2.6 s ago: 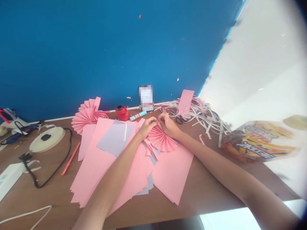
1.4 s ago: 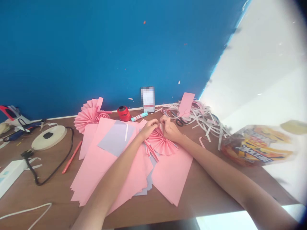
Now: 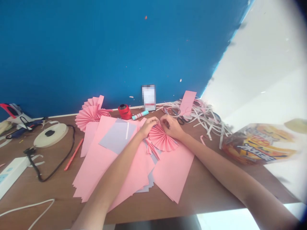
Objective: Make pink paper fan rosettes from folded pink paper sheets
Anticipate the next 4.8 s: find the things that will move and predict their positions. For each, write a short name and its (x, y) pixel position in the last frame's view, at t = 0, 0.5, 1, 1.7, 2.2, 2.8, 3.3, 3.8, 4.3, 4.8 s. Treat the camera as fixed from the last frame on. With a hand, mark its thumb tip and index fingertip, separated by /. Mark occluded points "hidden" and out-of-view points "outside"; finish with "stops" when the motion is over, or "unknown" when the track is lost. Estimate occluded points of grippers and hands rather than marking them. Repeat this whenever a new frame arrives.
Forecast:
right hand: (163, 122)/(161, 122) (163, 123)/(161, 122) (163, 122)/(159, 119) (163, 121)/(159, 119) (161, 121)/(161, 114) (160, 125)/(158, 117) (162, 121)/(161, 114) (162, 121)/(162, 114) (161, 121)/(161, 115) (161, 121)/(162, 112)

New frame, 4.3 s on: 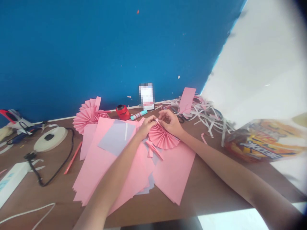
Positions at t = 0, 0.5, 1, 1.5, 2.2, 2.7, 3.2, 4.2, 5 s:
right hand: (159, 121)/(159, 114) (159, 121)/(160, 111) (160, 121)/(159, 111) (160, 120)/(160, 107) (161, 120)/(159, 108) (161, 121)/(159, 110) (160, 121)/(157, 109) (160, 122)/(157, 109) (161, 125)/(156, 113)

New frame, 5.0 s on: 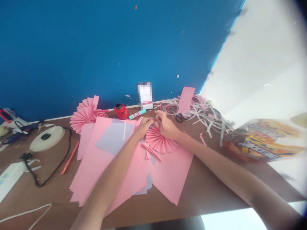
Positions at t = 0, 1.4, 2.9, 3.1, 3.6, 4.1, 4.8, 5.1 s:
right hand: (160, 125)/(155, 112) (160, 121)/(155, 118) (160, 121)/(158, 119) (158, 120)/(157, 116) (157, 121)/(156, 117) (158, 124)/(156, 119) (159, 120)/(158, 114) (160, 121)/(157, 116)

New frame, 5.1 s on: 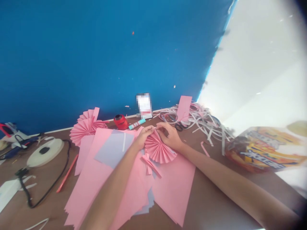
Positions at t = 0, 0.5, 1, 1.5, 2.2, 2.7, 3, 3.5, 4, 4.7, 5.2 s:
right hand: (160, 131)/(157, 126) (160, 134)/(153, 133) (160, 136)/(152, 134) (160, 135)/(153, 135) stops

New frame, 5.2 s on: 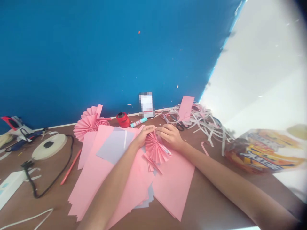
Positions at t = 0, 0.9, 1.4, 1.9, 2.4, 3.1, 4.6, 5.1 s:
right hand: (161, 133)/(156, 135) (160, 133)/(155, 134) (160, 133)/(156, 134) (160, 133)/(155, 133) (160, 133)/(156, 134) (160, 134)/(156, 135) (161, 130)/(158, 123) (160, 130)/(156, 124)

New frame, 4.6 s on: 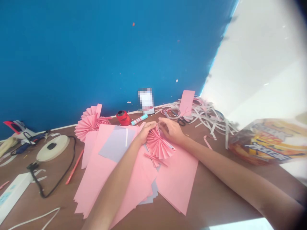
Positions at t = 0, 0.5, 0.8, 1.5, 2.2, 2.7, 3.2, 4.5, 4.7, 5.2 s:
right hand: (161, 125)/(158, 119) (161, 126)/(156, 120) (161, 125)/(157, 120) (162, 127)/(155, 122) (162, 126)/(158, 123) (161, 126)/(157, 122) (161, 126)/(157, 124) (160, 129)/(153, 128) (160, 128)/(155, 128) (161, 127)/(156, 128)

